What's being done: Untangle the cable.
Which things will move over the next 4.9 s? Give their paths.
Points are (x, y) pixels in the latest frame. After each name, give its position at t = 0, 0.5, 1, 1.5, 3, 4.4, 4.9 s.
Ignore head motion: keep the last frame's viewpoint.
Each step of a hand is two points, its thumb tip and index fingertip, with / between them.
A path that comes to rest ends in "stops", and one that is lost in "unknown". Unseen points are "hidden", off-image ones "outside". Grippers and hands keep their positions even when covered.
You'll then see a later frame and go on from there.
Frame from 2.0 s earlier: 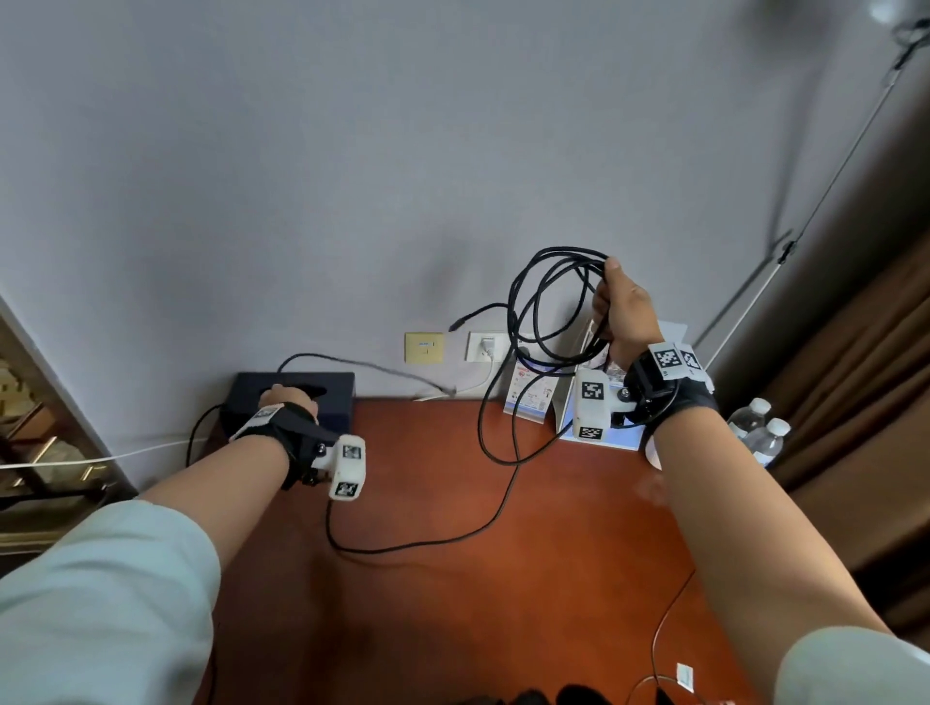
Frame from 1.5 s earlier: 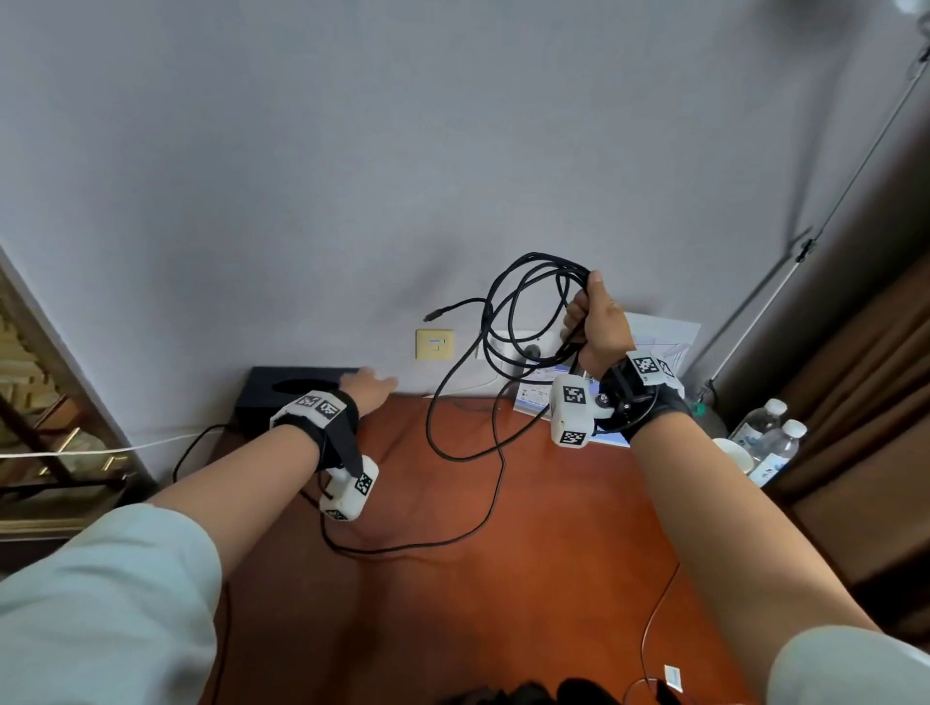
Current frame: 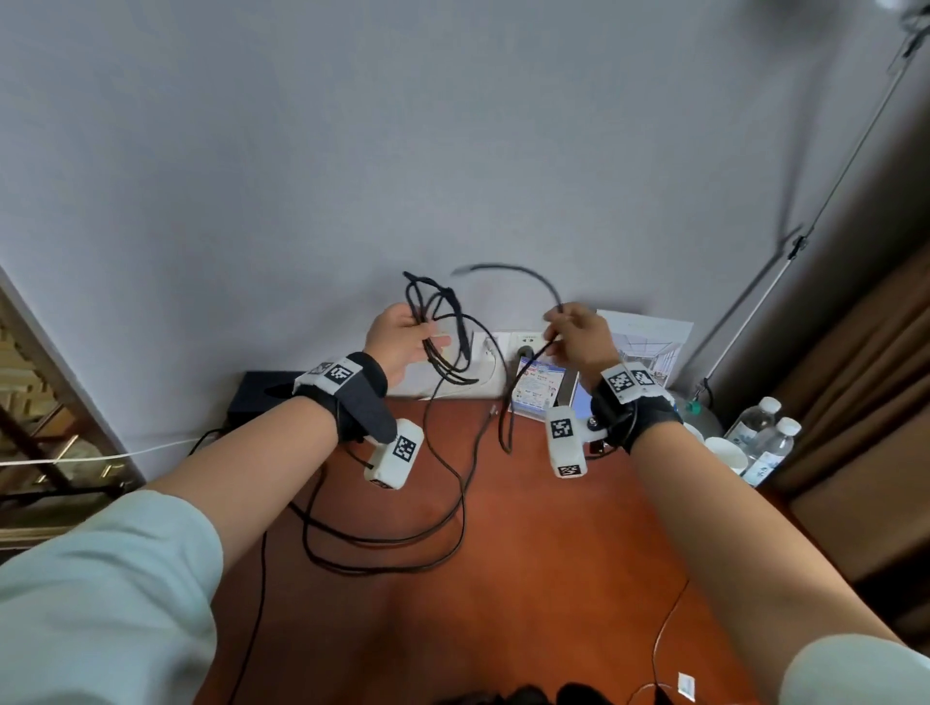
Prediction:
long black cable: (450, 366) (439, 365) (464, 365) (490, 386) (484, 391) (504, 404) (524, 382)
left hand: (435, 329)/(430, 320) (414, 312)/(426, 300) (432, 315)/(453, 304) (452, 344)/(480, 330) (456, 327)/(455, 325) (385, 284)/(384, 311) (397, 385)/(397, 389)
right hand: (551, 319)/(547, 322) (558, 405)/(557, 405) (503, 316)/(505, 312) (498, 317)/(492, 323) (488, 324)/(487, 337) (543, 330)/(541, 338) (565, 308)/(556, 309)

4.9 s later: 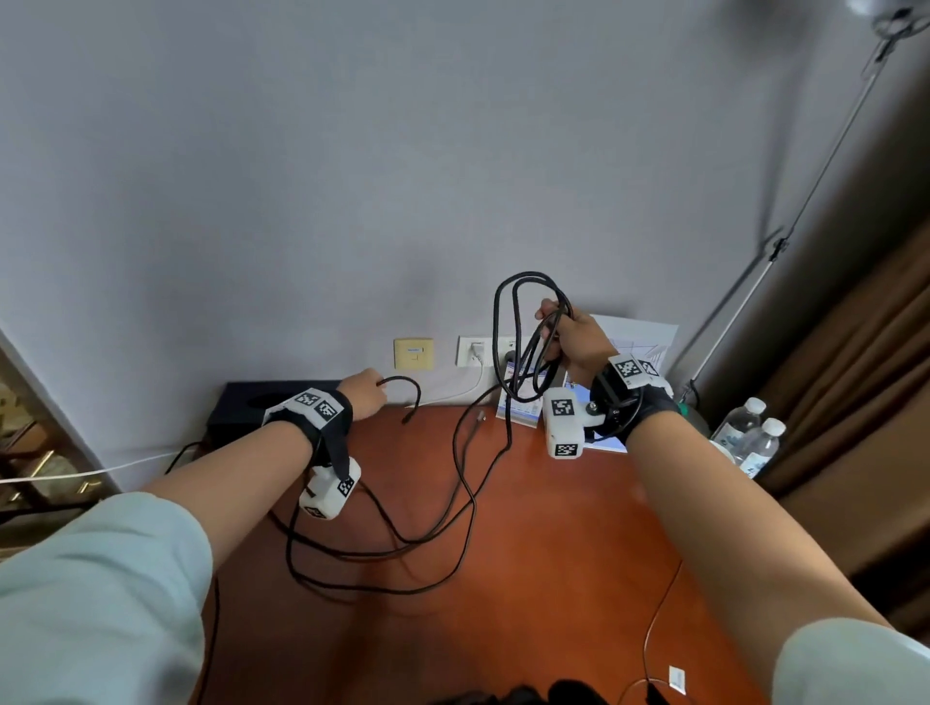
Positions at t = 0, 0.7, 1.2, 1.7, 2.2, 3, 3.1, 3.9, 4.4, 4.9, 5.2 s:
long black cable: (509, 390) (480, 371) (466, 376) (452, 384) (456, 358) (429, 396) (436, 392) (464, 446) (459, 450) (435, 446) (436, 446)
left hand: (380, 395)/(379, 398) (491, 328)/(503, 335) (433, 313)/(449, 322) (413, 289)/(413, 312) (344, 285)/(366, 291) (413, 243)/(431, 249) (443, 251)/(461, 257) (458, 418)/(443, 438) (453, 397)/(460, 399) (446, 380)/(446, 378) (425, 378)/(422, 382)
right hand: (549, 315)/(539, 315) (524, 310)/(522, 316) (514, 318)/(519, 325) (559, 295)/(556, 308) (604, 320)/(598, 315) (561, 350)/(562, 359) (530, 325)/(533, 339) (546, 296)/(562, 312) (526, 385)/(548, 402) (450, 400)/(462, 403) (466, 397)/(458, 415)

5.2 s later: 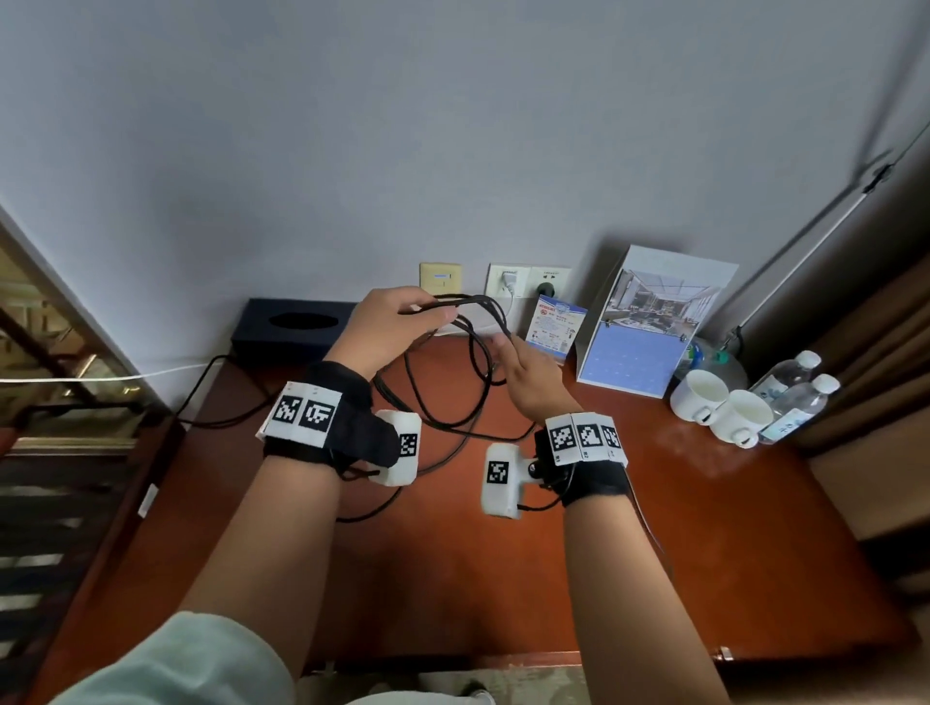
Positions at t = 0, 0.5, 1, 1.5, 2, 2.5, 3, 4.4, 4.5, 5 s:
long black cable: (462, 381) (468, 378) (462, 358) (461, 371) (453, 374) (454, 376) (448, 364) (452, 371) (459, 360) (457, 316)
left hand: (455, 308)/(452, 311) (451, 315)/(459, 313) (430, 335)/(459, 318) (463, 319)/(461, 324) (442, 299)/(444, 336) (454, 306)/(457, 323) (408, 274)/(423, 282) (380, 255)/(396, 239) (374, 251)/(381, 237) (250, 231)/(267, 216)
right hand: (498, 331)/(487, 350) (520, 362)/(507, 374) (484, 350)/(484, 344) (483, 358)/(483, 362) (463, 383)/(472, 383) (459, 346)/(475, 370) (517, 392)/(502, 353) (536, 294)/(523, 305) (563, 289)/(551, 300) (667, 311)/(652, 309)

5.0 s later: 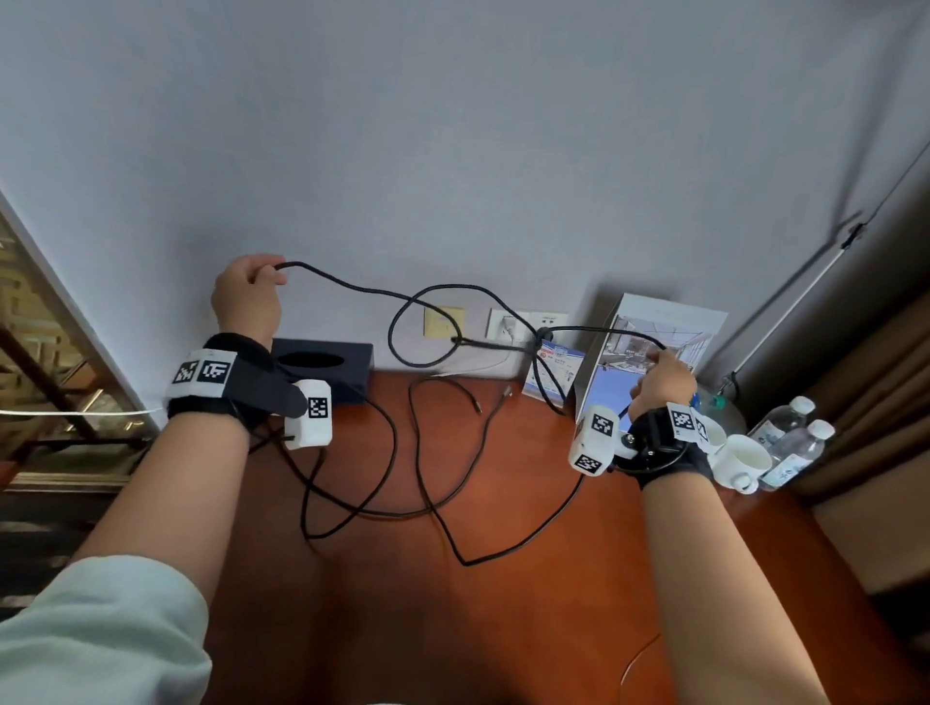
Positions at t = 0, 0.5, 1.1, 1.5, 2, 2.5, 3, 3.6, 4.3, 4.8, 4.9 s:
long black cable: (458, 356) (435, 403) (426, 458) (423, 473) (407, 471) (408, 466) (417, 462) (443, 432) (425, 425) stops
left hand: (270, 276)/(286, 262) (204, 323)/(222, 301) (327, 332)/(331, 338) (354, 352)/(357, 358) (355, 378)/(351, 378) (373, 404)/(374, 408) (373, 414)/(350, 370) (440, 386)/(428, 408) (345, 317)/(350, 347) (333, 302)/(355, 321) (358, 297)/(379, 317)
right hand: (658, 354)/(643, 353) (720, 387)/(705, 375) (621, 444)/(637, 451) (565, 438)/(581, 432) (452, 479)/(417, 439) (451, 482)/(423, 435) (427, 471)/(440, 460) (538, 364)/(532, 376) (633, 413)/(638, 412) (647, 416)/(648, 420) (639, 418)/(636, 418)

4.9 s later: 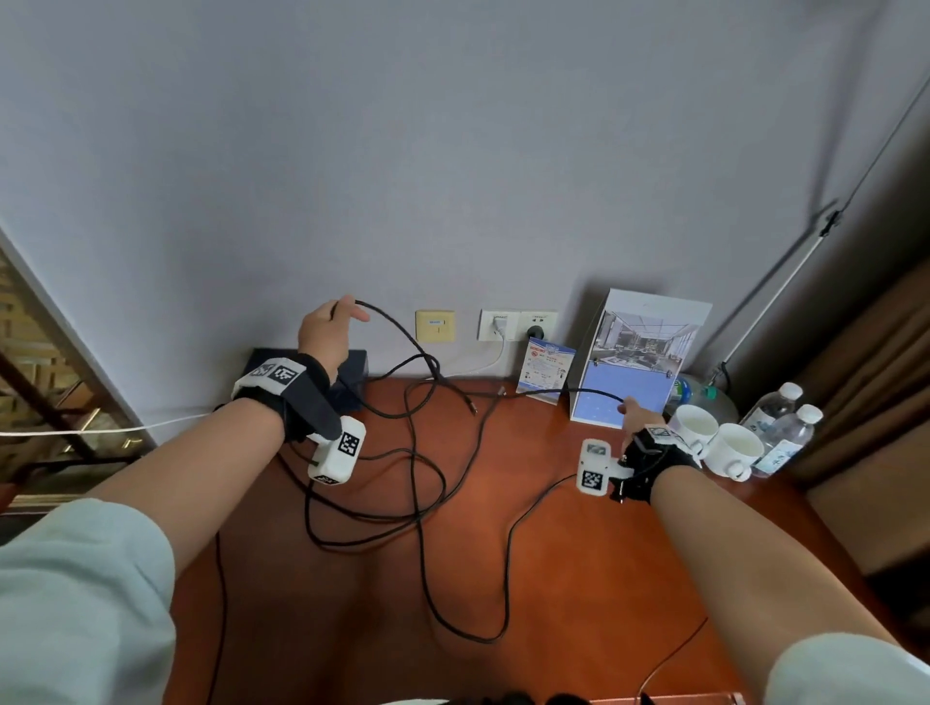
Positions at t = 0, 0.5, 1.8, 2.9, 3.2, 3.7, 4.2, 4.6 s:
long black cable: (416, 429) (423, 427) (445, 442) (422, 378) (431, 374) (420, 381) (431, 391) (425, 414)
left hand: (347, 303)/(368, 321) (422, 265)/(439, 295) (434, 312)/(432, 340) (350, 322)/(351, 327) (310, 325)/(329, 338) (397, 306)/(404, 320) (427, 315)/(424, 323) (437, 290)/(439, 306)
right hand: (629, 410)/(626, 410) (472, 383)/(471, 379) (473, 324)/(459, 338) (585, 259)/(578, 285) (610, 271)/(604, 293) (510, 248)/(492, 257) (549, 299)/(575, 292) (438, 302)/(454, 296)

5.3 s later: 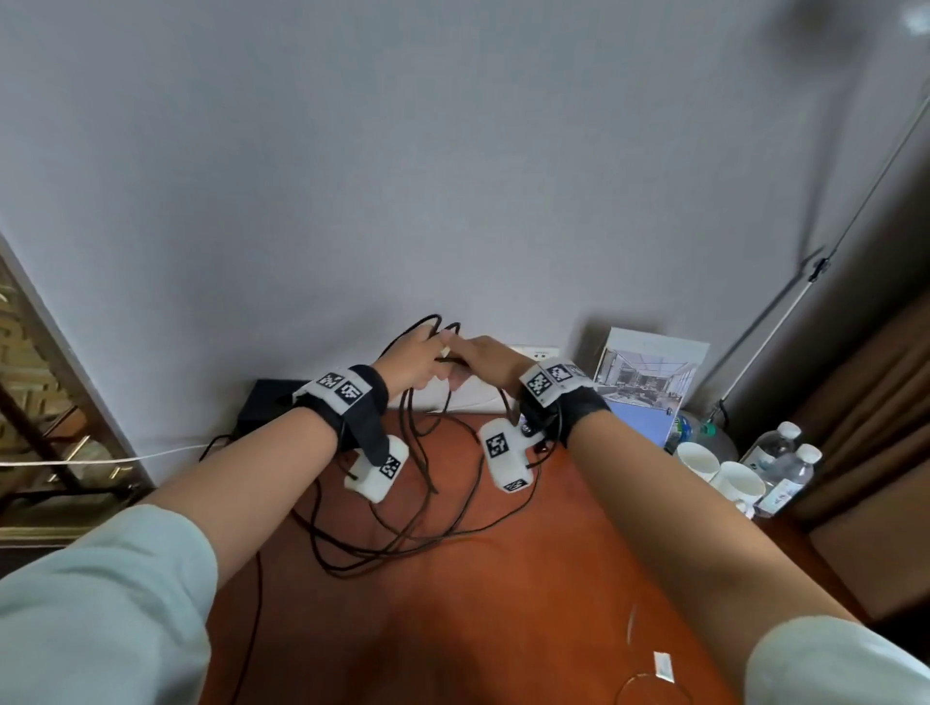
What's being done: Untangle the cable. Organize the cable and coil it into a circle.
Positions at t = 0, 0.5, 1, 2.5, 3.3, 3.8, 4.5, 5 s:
long black cable: (424, 443) (412, 500) (416, 454) (394, 470) (442, 429) (451, 457) (432, 503) (441, 503)
left hand: (446, 336)/(445, 348) (368, 342)/(372, 359) (440, 330)/(431, 345) (386, 324)/(402, 343) (428, 288)/(444, 307) (330, 334)/(341, 333) (434, 389)/(446, 376) (380, 445)/(385, 447)
right hand: (446, 331)/(446, 378) (590, 355)/(587, 361) (469, 331)/(487, 351) (531, 383)/(533, 387) (471, 308)/(475, 314) (556, 378)/(551, 385) (443, 427)/(434, 420) (486, 456)/(474, 449)

